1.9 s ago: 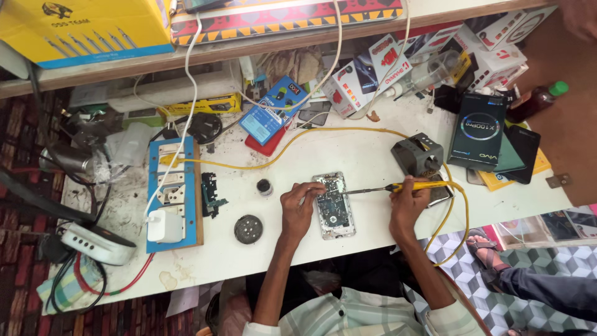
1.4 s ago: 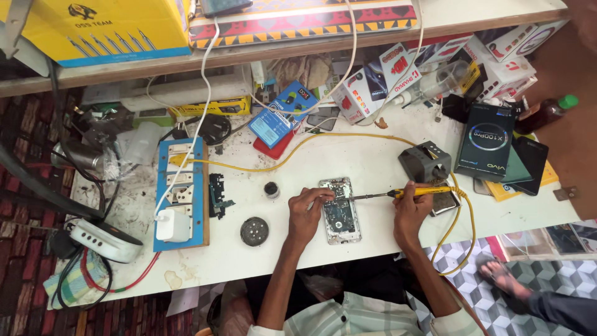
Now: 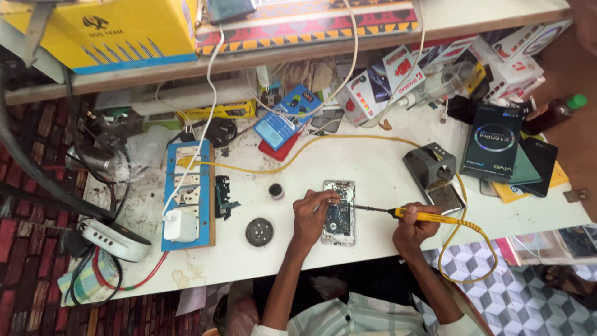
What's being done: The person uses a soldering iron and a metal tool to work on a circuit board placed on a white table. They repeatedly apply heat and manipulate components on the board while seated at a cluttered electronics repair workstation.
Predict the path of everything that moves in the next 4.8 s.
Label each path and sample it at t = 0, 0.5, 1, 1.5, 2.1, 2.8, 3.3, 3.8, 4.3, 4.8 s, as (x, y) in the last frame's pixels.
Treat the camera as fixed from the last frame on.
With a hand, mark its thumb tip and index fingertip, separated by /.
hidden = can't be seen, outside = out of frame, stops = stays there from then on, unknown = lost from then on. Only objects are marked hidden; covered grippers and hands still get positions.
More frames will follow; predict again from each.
yellow soldering iron: (407, 214) (401, 217) (409, 210) (413, 208) (414, 201) (414, 204) (416, 204) (414, 206) (414, 202) (405, 214)
thin metal tweezers: (327, 198) (325, 196) (328, 184) (319, 186) (332, 182) (315, 181) (322, 189) (327, 191) stops
left hand: (331, 199)/(336, 194) (330, 196)/(334, 190) (329, 187)/(334, 184) (323, 190)/(326, 185) (333, 185)/(337, 180) (324, 185)/(325, 182) (329, 190)/(331, 189) (329, 190)/(335, 186) (335, 192)/(340, 189) (336, 192)/(341, 187)
right hand: (409, 210)/(414, 211) (405, 212)/(409, 213) (407, 203)/(408, 207) (418, 200)/(416, 205) (418, 191)/(417, 197) (421, 193)/(420, 199) (422, 193)/(420, 199) (420, 189)/(420, 195) (418, 192)/(418, 197) (405, 207)/(412, 210)

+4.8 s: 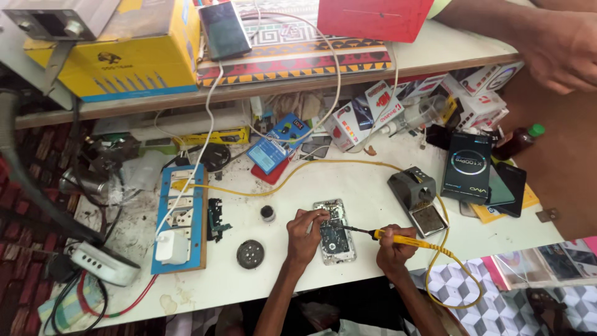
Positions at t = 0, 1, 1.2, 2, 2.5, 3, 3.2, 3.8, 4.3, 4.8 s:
yellow soldering iron: (388, 236) (393, 227) (392, 228) (391, 237) (398, 231) (395, 225) stops
right hand: (387, 229)/(394, 231) (396, 220)/(398, 224) (394, 222)/(397, 226) (394, 230)/(398, 233) (403, 223)/(403, 228) (400, 216)/(398, 221) stops

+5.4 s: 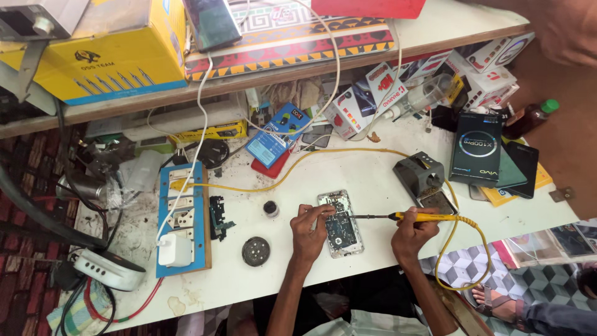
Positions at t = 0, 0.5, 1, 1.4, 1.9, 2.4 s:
yellow soldering iron: (406, 217) (405, 222) (404, 225) (405, 230) (409, 228) (402, 230)
right hand: (413, 205)/(412, 210) (414, 222)/(416, 223) (407, 221)/(413, 222) (408, 222)/(413, 224) (415, 221)/(419, 224) (409, 223)/(414, 225)

